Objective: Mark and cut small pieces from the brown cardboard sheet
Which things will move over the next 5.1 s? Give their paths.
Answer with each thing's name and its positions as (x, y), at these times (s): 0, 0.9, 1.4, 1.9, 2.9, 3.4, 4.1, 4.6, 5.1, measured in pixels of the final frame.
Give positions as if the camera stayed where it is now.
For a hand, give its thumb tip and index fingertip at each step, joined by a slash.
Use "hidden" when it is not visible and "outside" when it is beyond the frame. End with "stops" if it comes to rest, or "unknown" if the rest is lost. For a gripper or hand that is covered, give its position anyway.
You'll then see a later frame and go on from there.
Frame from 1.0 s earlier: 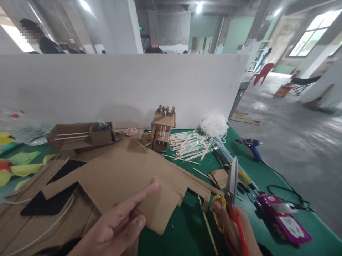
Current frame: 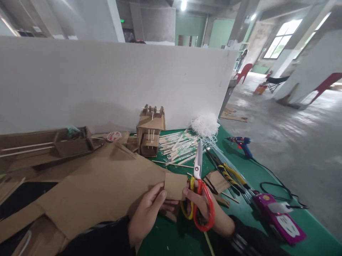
red and yellow scissors: (197, 178) (204, 178) (200, 191) (182, 209) (181, 211) (182, 211) (182, 212) stops
small cardboard piece: (175, 186) (172, 185) (162, 190) (151, 186) (149, 186) (149, 186) (150, 187) (151, 187) (150, 190)
left hand: (168, 190)/(170, 181) (167, 189)/(166, 184) (161, 186)/(159, 185) (151, 180)/(149, 175) (149, 180)/(148, 174) (150, 180)/(148, 174) (149, 180)/(148, 176) (149, 182)/(150, 177) (149, 184)/(150, 179)
right hand: (183, 189)/(184, 193) (196, 182)/(200, 187) (199, 205)/(196, 198) (188, 236)/(173, 231) (178, 240)/(179, 230) unknown

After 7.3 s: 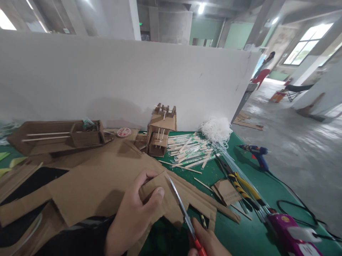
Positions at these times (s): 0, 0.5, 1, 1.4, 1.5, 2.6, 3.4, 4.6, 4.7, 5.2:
red and yellow scissors: hidden (189, 221) (189, 220) (194, 217) (194, 217) (193, 205) (197, 192) stops
small cardboard piece: (159, 192) (159, 191) (159, 191) (155, 186) (155, 184) (155, 181) (160, 173) (155, 173) stops
left hand: (158, 186)/(159, 182) (158, 185)/(158, 181) (158, 186)/(158, 182) (157, 179)/(156, 176) (157, 178)/(155, 173) (158, 172)/(158, 182) (164, 197)/(162, 193) (100, 140)/(94, 145) (87, 127)/(80, 131) (88, 125)/(81, 125)

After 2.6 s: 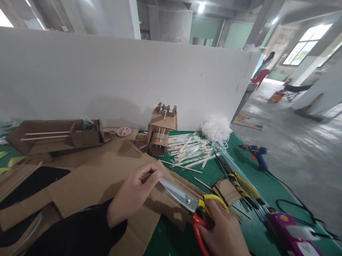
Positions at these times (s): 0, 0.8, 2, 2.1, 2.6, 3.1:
red and yellow scissors: (193, 204) (198, 192) stops
small cardboard piece: (156, 181) (160, 172) (155, 173) stops
left hand: (159, 171)/(159, 181) (164, 196)/(163, 193) (100, 139)/(95, 145) (87, 126)/(80, 130) (88, 124)/(81, 124) (151, 167)/(145, 161)
right hand: (201, 218)/(199, 205) (206, 203)/(205, 196) (203, 203)/(204, 198) stops

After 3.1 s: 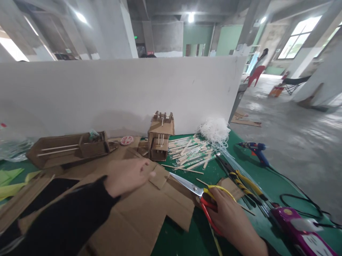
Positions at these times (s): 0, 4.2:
small cardboard piece: (159, 176) (176, 174)
left hand: (153, 171)/(148, 166) (180, 179)/(175, 182)

